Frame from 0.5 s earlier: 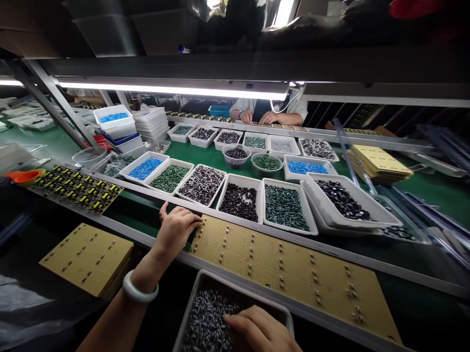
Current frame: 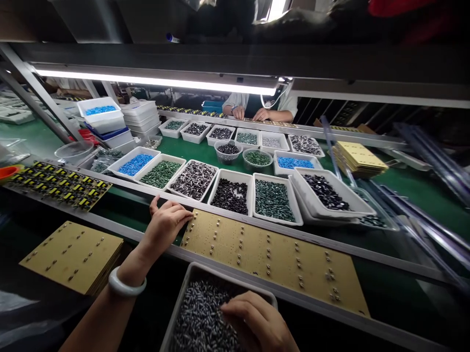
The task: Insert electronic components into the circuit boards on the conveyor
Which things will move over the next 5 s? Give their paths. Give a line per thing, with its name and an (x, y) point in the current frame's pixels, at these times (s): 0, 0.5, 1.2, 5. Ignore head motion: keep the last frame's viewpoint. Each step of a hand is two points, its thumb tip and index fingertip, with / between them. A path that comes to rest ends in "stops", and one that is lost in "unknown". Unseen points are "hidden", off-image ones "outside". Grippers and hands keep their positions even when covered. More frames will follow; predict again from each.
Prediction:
small dark electronic component: (221, 308) (304, 264) (326, 260) hidden
left hand: (189, 215)/(193, 217) (187, 226)/(195, 213) (239, 321)/(227, 325) (210, 218)/(215, 224)
right hand: (230, 316)/(224, 310) (313, 274)/(304, 266) (333, 263)/(327, 263) unknown

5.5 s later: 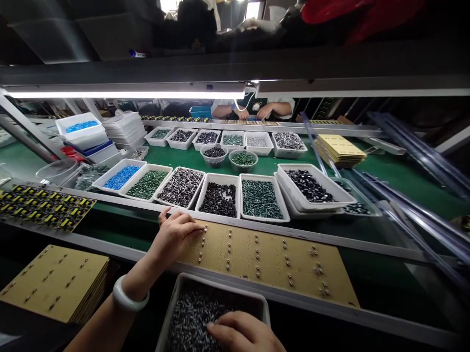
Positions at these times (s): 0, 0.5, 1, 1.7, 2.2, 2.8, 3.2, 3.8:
small dark electronic component: hidden (220, 317) (278, 253) (280, 246) (279, 247) (280, 247) (281, 247) hidden
small dark electronic component: hidden hidden hidden hidden hidden (231, 317) (218, 301) (196, 240)
left hand: (198, 227)/(205, 229) (200, 230)/(202, 231) (199, 233)/(204, 228) (222, 327)/(222, 339) (225, 345)/(228, 340) (204, 316)/(229, 317) (207, 301)/(218, 304) (191, 240)/(198, 243)

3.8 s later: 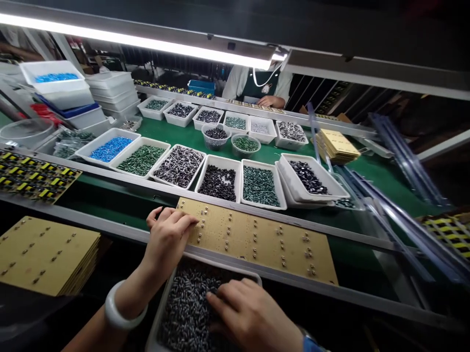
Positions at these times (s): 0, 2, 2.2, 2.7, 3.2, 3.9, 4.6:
small dark electronic component: hidden hidden hidden (226, 299) (201, 244) (198, 238) (199, 239)
left hand: (193, 221)/(199, 224) (230, 314)/(222, 316) (229, 315)/(223, 316) (214, 289)/(226, 301) (190, 249)/(199, 247) (194, 239)/(200, 239) (195, 239)/(199, 240)
right hand: (210, 325)/(211, 296) (287, 251)/(284, 252) (286, 248)/(283, 251) (288, 253)/(280, 249) (286, 256)/(277, 248) (211, 323)/(217, 319) (227, 315)/(218, 309)

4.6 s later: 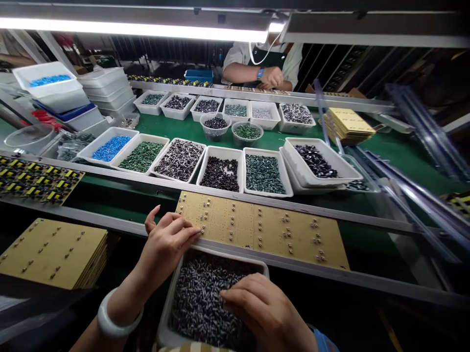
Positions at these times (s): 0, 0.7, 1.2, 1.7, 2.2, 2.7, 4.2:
small dark electronic component: (221, 294) (225, 293) (295, 244) (288, 249) (287, 252) (286, 251) hidden
left hand: (198, 231)/(202, 232) (201, 215)/(204, 216) (203, 231)/(211, 221) (227, 294)/(224, 301) (227, 295)/(223, 303) (214, 271)/(229, 284) (227, 238)/(232, 240)
right hand: (233, 302)/(223, 297) (235, 302)/(225, 296) (301, 252)/(294, 243) (293, 254)/(291, 256) (297, 257)/(288, 253) (299, 259)/(287, 253) (225, 305)/(219, 301)

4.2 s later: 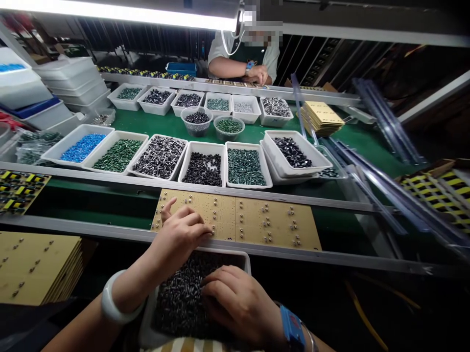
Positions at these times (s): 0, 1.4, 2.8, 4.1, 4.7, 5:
left hand: (209, 232)/(214, 234) (203, 279)/(208, 290) (206, 213)/(209, 216) (210, 216)/(211, 219) (195, 243)/(205, 236) (210, 299)/(215, 275)
right hand: (207, 298)/(201, 295) (242, 240)/(237, 238) (198, 295)/(206, 295) (199, 296)/(197, 285) (199, 307)/(203, 298) (239, 249)/(227, 239)

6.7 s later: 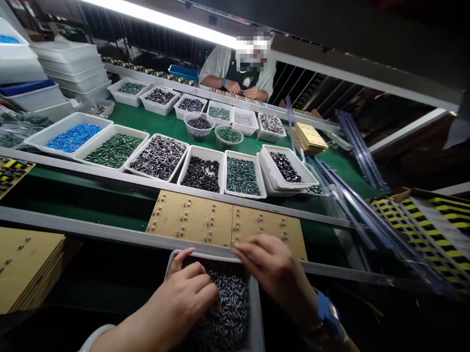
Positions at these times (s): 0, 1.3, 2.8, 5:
left hand: (219, 294)/(210, 302) (205, 205)/(208, 207) unknown
right hand: (237, 252)/(233, 247) (212, 291)/(212, 296) (241, 214)/(237, 213) unknown

